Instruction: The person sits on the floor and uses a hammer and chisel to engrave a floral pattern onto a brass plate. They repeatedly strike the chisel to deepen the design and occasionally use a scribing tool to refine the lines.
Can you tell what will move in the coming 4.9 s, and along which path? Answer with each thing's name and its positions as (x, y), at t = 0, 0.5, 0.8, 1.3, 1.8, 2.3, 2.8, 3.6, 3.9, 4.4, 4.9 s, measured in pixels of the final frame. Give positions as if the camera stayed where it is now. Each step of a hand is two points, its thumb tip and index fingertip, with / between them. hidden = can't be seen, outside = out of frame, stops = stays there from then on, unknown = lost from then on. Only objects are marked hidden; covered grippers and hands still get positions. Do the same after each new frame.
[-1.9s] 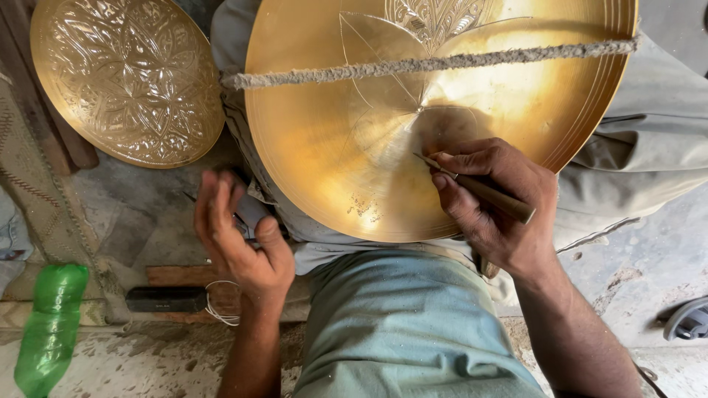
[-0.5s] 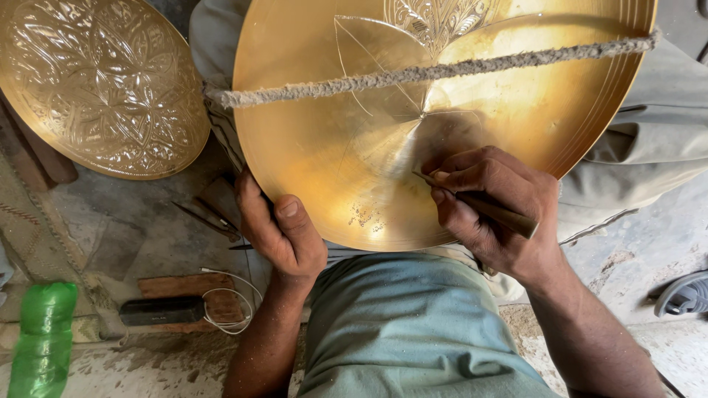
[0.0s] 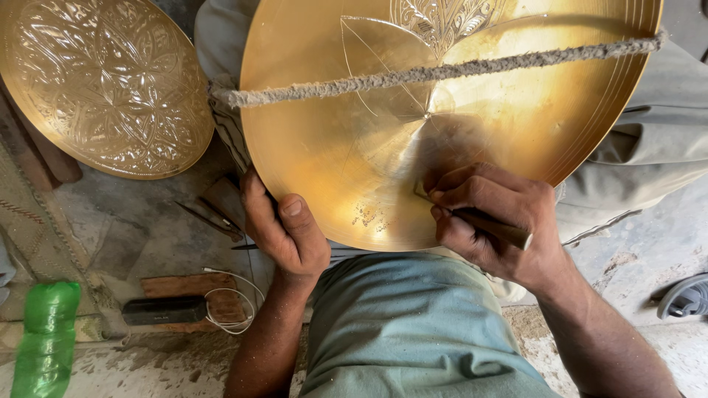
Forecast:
large brass plate with partial floral engraving: (433, 109) (431, 111) (432, 112) (435, 114) (433, 115) (413, 108) (410, 110) (411, 113) (412, 113) (416, 113) (419, 113)
small metal engraving chisel: (476, 218) (473, 223) (472, 228) (473, 242) (475, 250) (516, 252) (486, 235) (488, 242) (485, 249) (480, 256) (479, 265)
left hand: (292, 200)/(272, 153) (291, 201)/(271, 154) (291, 203)/(273, 155) (294, 204)/(275, 158) (292, 207)/(273, 162) (271, 200)/(261, 163) (269, 203)/(258, 166) (270, 206)/(255, 167) (270, 206)/(254, 167) (273, 207)/(259, 169) (274, 207)/(261, 168)
right hand: (439, 206)/(444, 199) (438, 218)/(441, 212) (435, 222)/(444, 221) (441, 240)/(447, 238) (442, 248)/(449, 250) (494, 229)/(502, 222) (465, 222)/(484, 213) (463, 223)/(479, 220) (465, 229)/(476, 225) (454, 229)/(467, 234) (456, 238)/(466, 242)

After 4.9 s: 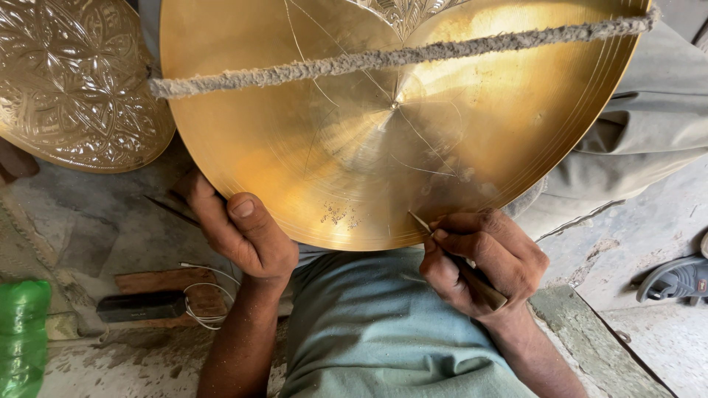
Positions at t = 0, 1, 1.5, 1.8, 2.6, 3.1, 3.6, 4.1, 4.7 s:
large brass plate with partial floral engraving: (396, 103) (407, 103) (413, 100) (412, 101) (414, 101) (413, 104) (414, 103) (407, 90) (407, 90)
small metal engraving chisel: (458, 261) (461, 270) (444, 198) (434, 200) (431, 209) (439, 216) (449, 220) (533, 269) (242, 224)
left hand: (241, 205)/(229, 162) (257, 198)/(237, 153) (268, 190)/(245, 140) (266, 193)/(243, 143) (265, 194)/(240, 143) (267, 196)/(242, 145) (265, 198)/(239, 147) (317, 263)/(263, 238) (256, 227)/(239, 214)
right hand: (436, 233)/(446, 237) (430, 247)/(438, 249) (418, 191)/(419, 180) (410, 193)/(414, 187) (411, 207)/(407, 198) (424, 213)/(421, 211) (442, 223)/(431, 221) (490, 263)/(497, 238) (530, 161)/(531, 153)

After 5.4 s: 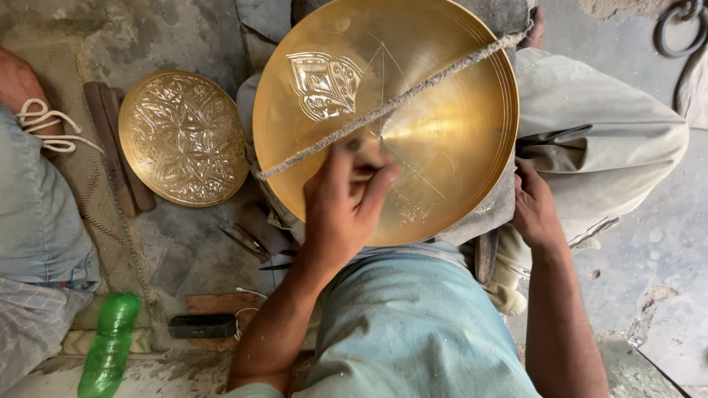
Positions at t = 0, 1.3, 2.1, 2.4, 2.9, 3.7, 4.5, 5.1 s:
small metal engraving chisel: (363, 151) (383, 126) (396, 142) (404, 141) (414, 145) (427, 158) (425, 163) (433, 173)
flat wooden mallet stick: (487, 254) hidden (499, 104) (510, 110) (524, 121) (534, 146) (569, 180) (595, 204)
left hand: (390, 168)/(374, 149) (403, 147)/(382, 128) (407, 157)/(393, 132) (412, 163)/(401, 131) (422, 167)/(413, 130) (431, 180)/(432, 143) (424, 188)/(427, 154) (425, 197)/(436, 161)

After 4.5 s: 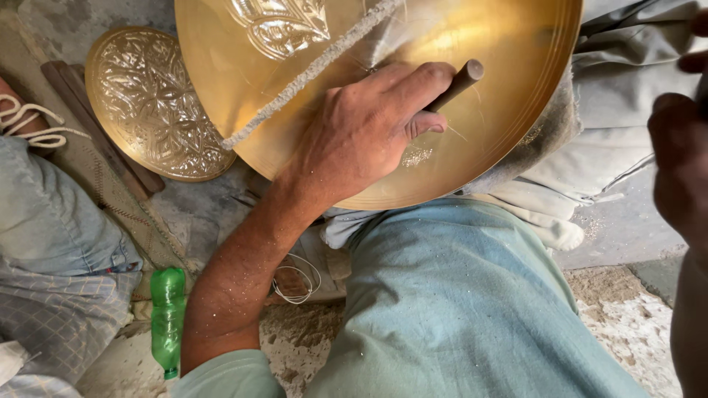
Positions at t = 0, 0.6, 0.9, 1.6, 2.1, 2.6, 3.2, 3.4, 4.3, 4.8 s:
large brass plate with partial floral engraving: (374, 62) (374, 62) (374, 62) (374, 62) (374, 62) (374, 62) (374, 62) (374, 62) (393, 52) (404, 46)
small metal engraving chisel: (447, 94) (459, 106) (458, 120) (474, 126) (473, 131) (464, 134) (442, 140) (328, 141) hidden hidden
flat wooden mallet stick: (648, 80) (683, 109) (590, 116) (676, 182) (663, 153) (577, 157) (620, 163) (607, 146) outside outside
left hand: (448, 126)/(448, 81) (451, 138)/(461, 89) (452, 145)/(467, 101) (456, 154)/(471, 115) (452, 151)/(466, 120) (447, 153)/(460, 125) (428, 159)/(434, 135) (362, 146)/(354, 134) unknown
right hand: (648, 115)/(660, 70) (640, 151)/(654, 111) (635, 173)/(648, 135) (626, 205)/(642, 180) (608, 210)/(636, 162) (590, 206)/(632, 160) (570, 226)/(604, 178) (578, 202)/(621, 159) (528, 47)/outside (541, 57)/(585, 3)

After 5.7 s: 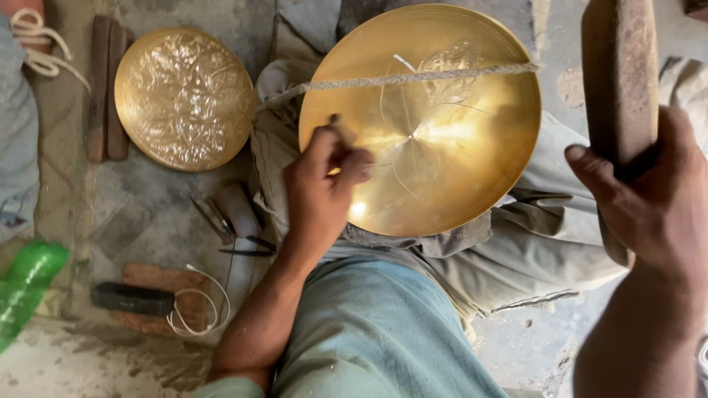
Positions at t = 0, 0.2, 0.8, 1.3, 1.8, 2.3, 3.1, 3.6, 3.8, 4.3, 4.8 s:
small metal engraving chisel: (340, 133) (389, 133) (401, 132) (394, 134) (385, 145) (385, 158) (380, 163) (385, 176) (381, 175) (387, 183) (391, 185)
flat wooden mallet stick: (622, 116) (618, 100) (502, 72) (502, 62) (463, 81) (457, 114) (421, 79) (433, 125) (409, 111) (437, 128) (435, 133)
left hand: (369, 149)/(357, 141) (407, 150)/(392, 119) (409, 148)/(404, 116) (405, 151)/(392, 122) (401, 156)/(384, 141) (400, 161)/(384, 160) (399, 167)/(386, 166) (404, 174)/(388, 168) (405, 178)/(393, 177) (407, 182)/(395, 180) (414, 185)/(401, 185)
right hand: (576, 158)/(623, 120) (572, 172)/(621, 114) (563, 106)/(560, 37) (546, 94)/(510, 50) (535, 105)/(515, 49) (528, 119)/(493, 66) (503, 114)/(483, 71) (506, 118)/(458, 67) (488, 110)/(460, 75) (478, 115)/(453, 87) (506, 128)/(479, 97)

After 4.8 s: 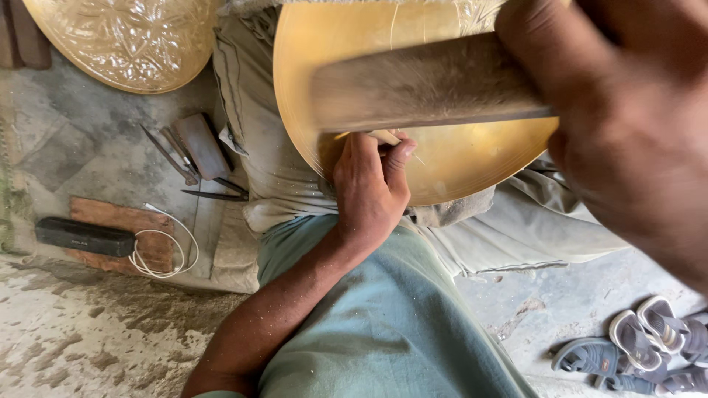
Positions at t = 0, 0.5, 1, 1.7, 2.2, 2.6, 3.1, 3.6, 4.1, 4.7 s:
small metal engraving chisel: (386, 137) (384, 140) hidden hidden (166, 134) (246, 123) (408, 106) (413, 111) (413, 122) (418, 146)
flat wooden mallet stick: (454, 83) (421, 69) (409, 75) (435, 123) (620, 192) (568, 203) (563, 193) (606, 145) (543, 137) (509, 196)
left hand: (413, 140)/(397, 138) (412, 139)/(394, 134) (417, 151)/(399, 145) (421, 149)/(402, 149) (196, 129)/(159, 122) (272, 131)/(252, 117) (412, 130)/(417, 86) (413, 137)/(418, 96) (412, 149)/(417, 112) (408, 170)/(427, 136)
right hand: (547, 87)/(524, 38) (521, 89)/(497, 17) (552, 117)/(536, 61) (543, 105)/(531, 67) (558, 209)/(583, 205) (521, 210)/(539, 208) (512, 209)/(542, 204) (583, 174)/(613, 115) (563, 202)/(584, 139) (532, 247)/(551, 197)

